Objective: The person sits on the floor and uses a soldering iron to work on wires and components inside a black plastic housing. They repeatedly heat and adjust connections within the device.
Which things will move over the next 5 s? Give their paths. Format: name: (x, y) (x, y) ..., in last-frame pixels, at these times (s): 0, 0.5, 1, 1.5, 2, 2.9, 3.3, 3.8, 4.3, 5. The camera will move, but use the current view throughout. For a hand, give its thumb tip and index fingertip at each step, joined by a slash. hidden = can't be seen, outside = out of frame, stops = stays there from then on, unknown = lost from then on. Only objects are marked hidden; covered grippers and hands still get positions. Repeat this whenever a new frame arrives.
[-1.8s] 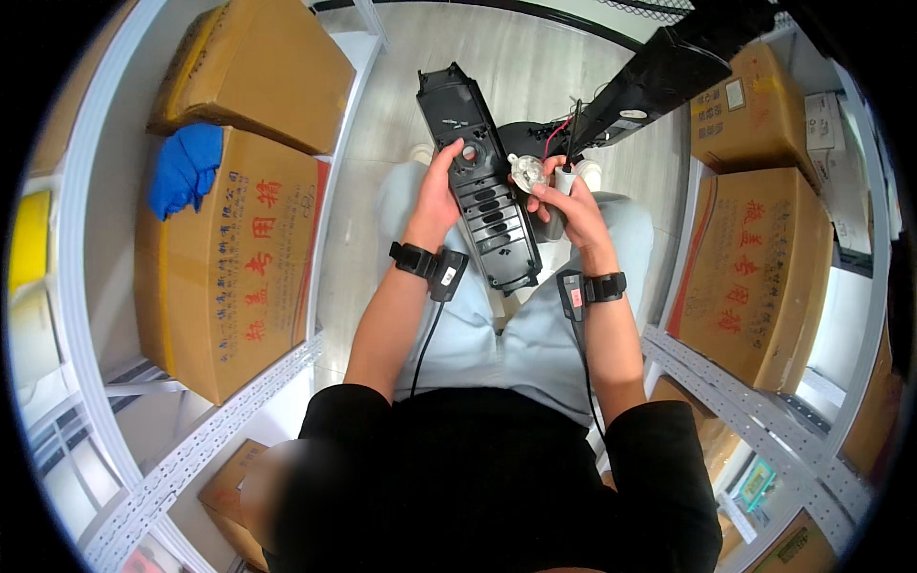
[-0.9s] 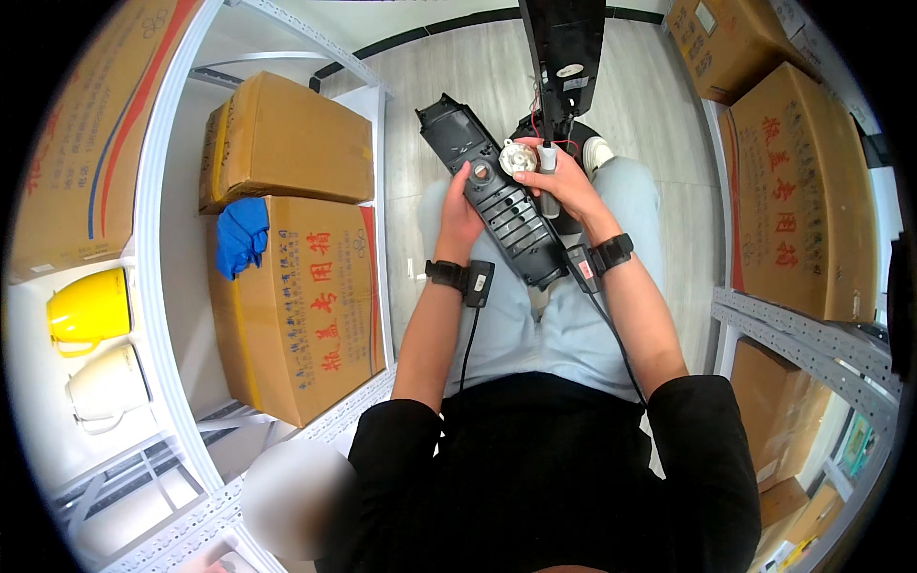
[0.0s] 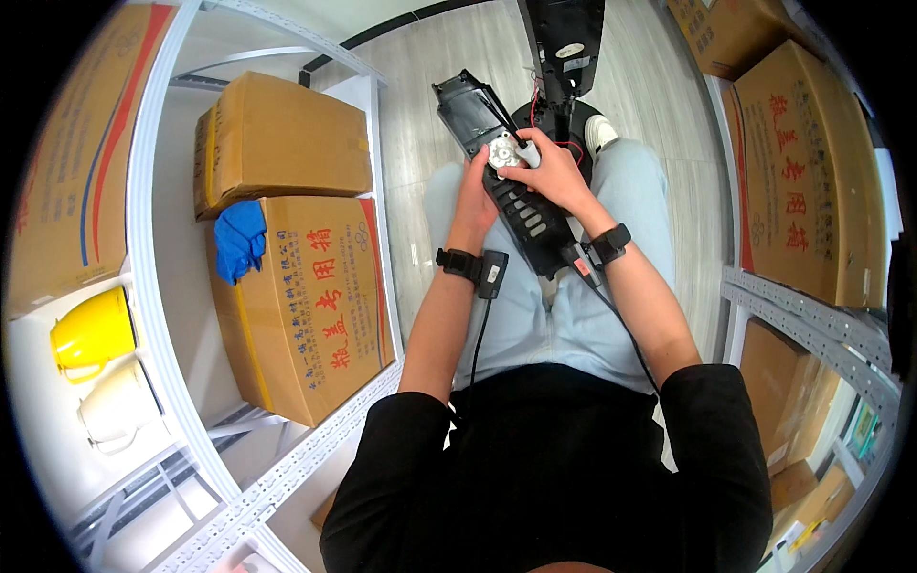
gray-handled screwdriver: (532, 155) (530, 157) (531, 156) (530, 160) (539, 151) (553, 165) (548, 158) (547, 159) (547, 151) (557, 148)
left hand: (486, 147)/(498, 141) (499, 154)/(494, 141) (495, 155)/(491, 140) (495, 155)/(488, 139) (486, 154)/(480, 141) (492, 155)/(472, 138) (495, 155)/(451, 134) (492, 155)/(446, 133) (498, 156)/(453, 135) (500, 156)/(457, 130)
right hand: (500, 172)/(517, 141) (499, 171)/(518, 142) (500, 171)/(514, 144) (503, 171)/(513, 141) (516, 161)/(517, 130) (578, 123)/(519, 131) (589, 122)/(513, 122) (618, 162)/(509, 134) (603, 134)/(514, 133) (620, 133)/(529, 132)

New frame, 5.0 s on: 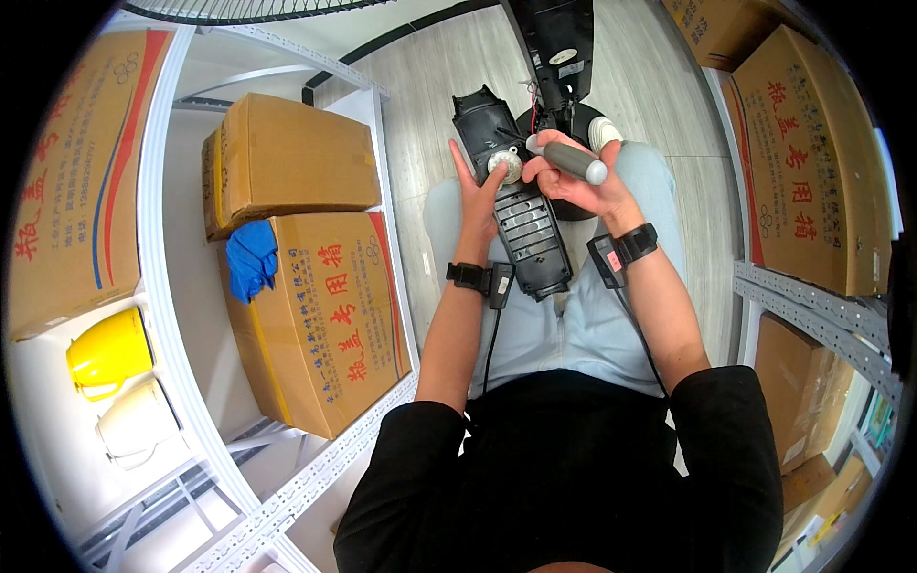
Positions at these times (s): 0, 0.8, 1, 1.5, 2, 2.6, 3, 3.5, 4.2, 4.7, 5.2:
black plastic fan control panel cover: (514, 195) (510, 193) (510, 193) (508, 193) (509, 194) (507, 193) (509, 193) (509, 195) (508, 189) (501, 178) (504, 175)
round white timer switch: (504, 166) (498, 166) (498, 166) (497, 166) (497, 166) (497, 165) (503, 168) (503, 170) (498, 161) (486, 158) (491, 154)
gray-handled screwdriver: (563, 158) (563, 173) (563, 173) (566, 171) (565, 173) (557, 183) (563, 167) (566, 151) (551, 174) (559, 146) (536, 137)
left hand: (507, 166)/(462, 141) (490, 163)/(488, 146) (488, 161)/(488, 147) (488, 163)/(489, 147) (488, 164)/(490, 152) (494, 165)/(496, 153) (499, 165)/(504, 155) (501, 167)/(505, 157) (498, 160)/(491, 142) (488, 156)/(471, 135) (492, 154)/(477, 133)
right hand: (625, 139)/(534, 142) (625, 142)/(545, 172) (624, 140)/(546, 171) (627, 137)/(546, 169) (630, 143)/(541, 170) (610, 151)/(527, 184) (624, 142)/(521, 160) (535, 163)/(528, 150) (521, 174)/(529, 157) (523, 151)/(534, 138) (503, 145)/(511, 131)

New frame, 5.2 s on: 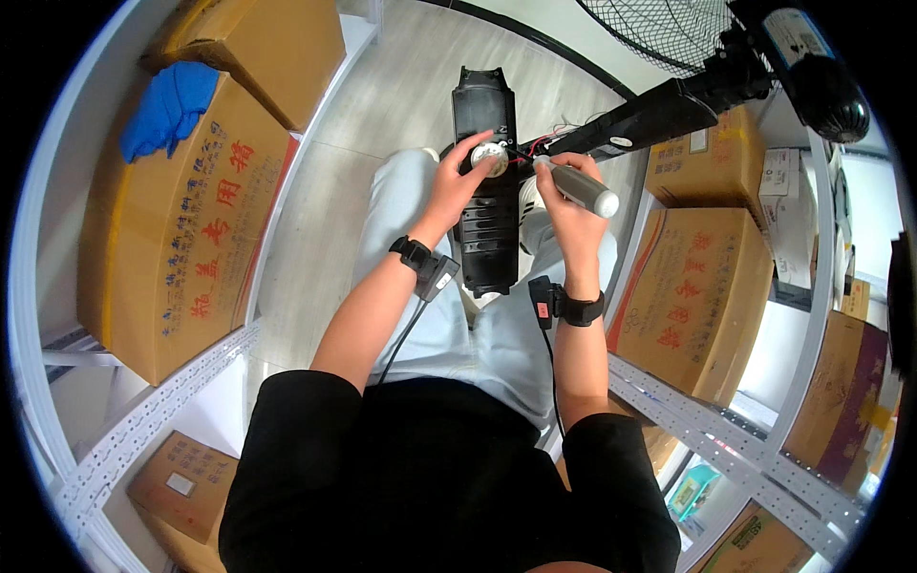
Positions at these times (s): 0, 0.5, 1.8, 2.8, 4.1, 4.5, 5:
gray-handled screwdriver: (570, 182) (570, 139) (552, 121) (546, 128) (548, 126) (553, 126) (544, 125)
right hand: (538, 167)/(552, 162) (528, 131)/(573, 108) (542, 127)/(577, 95) (546, 128)/(566, 90) (544, 127)/(568, 90) (549, 129)/(576, 93) (532, 130)/(566, 93)

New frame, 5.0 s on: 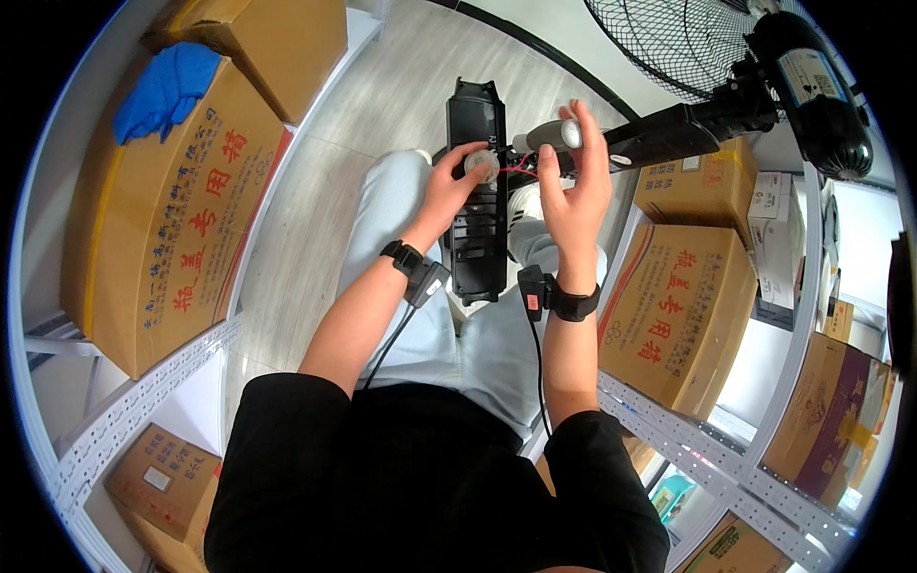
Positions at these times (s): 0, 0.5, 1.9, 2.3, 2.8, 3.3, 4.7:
gray-handled screwdriver: (546, 138) (539, 130) (549, 133) (546, 134) (549, 138) (587, 148) (545, 144)
left hand: (487, 167)/(486, 146) (487, 167)/(487, 146) (488, 165)/(486, 145) (488, 166)/(486, 146) (488, 165)/(486, 144) (474, 154)/(474, 134) (495, 172)/(496, 155)
right hand: (533, 141)/(571, 107) (522, 135)/(556, 93) (537, 139)/(575, 99) (533, 137)/(567, 99) (538, 143)/(565, 108) (575, 152)/(627, 131) (537, 149)/(575, 124)

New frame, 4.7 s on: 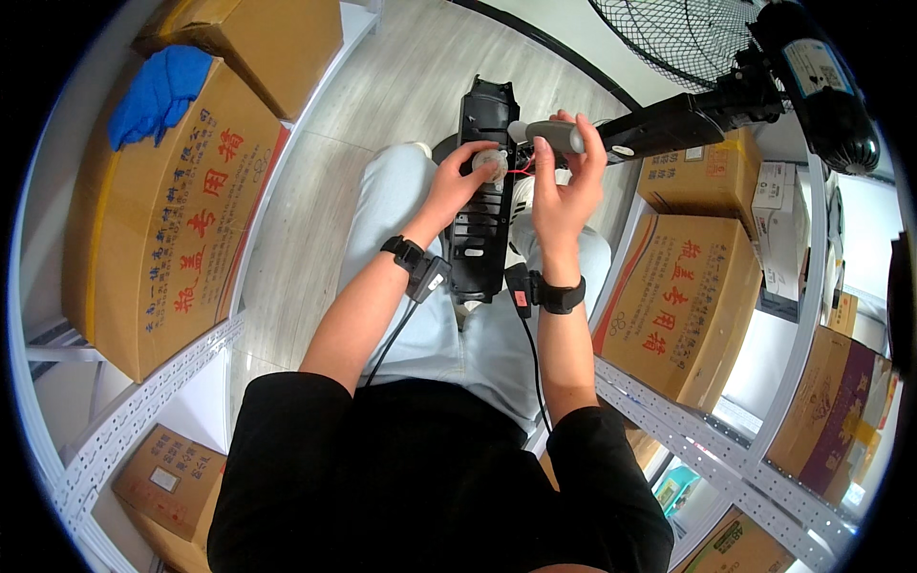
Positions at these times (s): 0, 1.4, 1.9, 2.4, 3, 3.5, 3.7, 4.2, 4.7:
gray-handled screwdriver: (546, 135) (563, 155) (558, 155) (549, 160) (533, 167) (528, 165) (530, 164) (554, 176) (538, 172)
left hand: (495, 164)/(495, 147) (483, 156)/(490, 144) (484, 159)/(491, 145) (483, 159)/(490, 145) (482, 161)/(493, 146) (480, 162)/(493, 146) (480, 160)/(492, 146) (478, 145)/(490, 138) (459, 132)/(494, 138)
right hand: (537, 140)/(575, 114) (561, 159)/(607, 133) (556, 162)/(596, 132) (545, 170)/(578, 138) (529, 184)/(547, 149) (525, 182)/(539, 147) (526, 177)/(545, 145) (548, 185)/(586, 156) (532, 180)/(564, 150)

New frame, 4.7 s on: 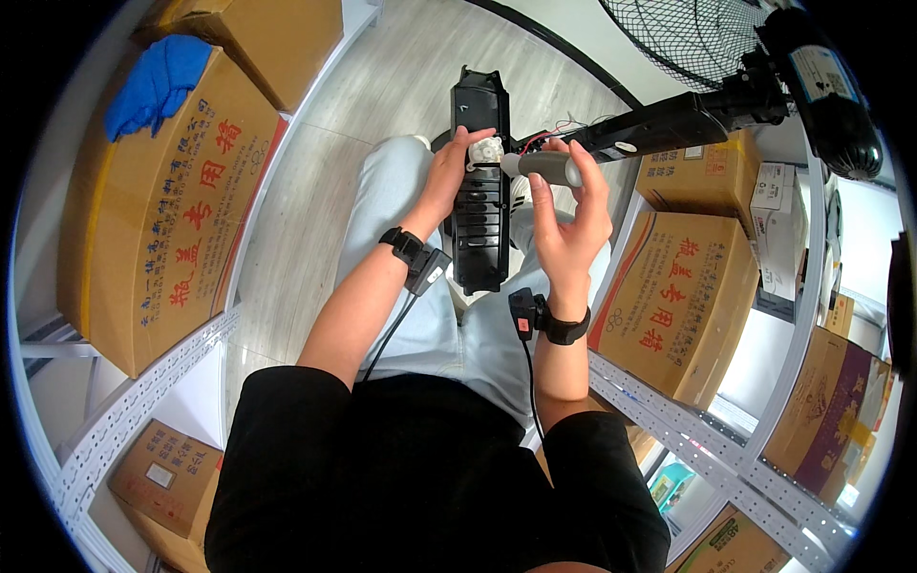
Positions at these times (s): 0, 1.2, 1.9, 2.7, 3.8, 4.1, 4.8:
gray-handled screwdriver: (540, 166) (531, 153) (531, 151) (529, 149) (525, 148) stops
right hand: (534, 174)/(567, 144) (524, 162)/(561, 124) (527, 159)/(558, 122) (527, 158)/(562, 122) (527, 160)/(554, 130) (531, 156)/(556, 130) (515, 163)/(549, 131)

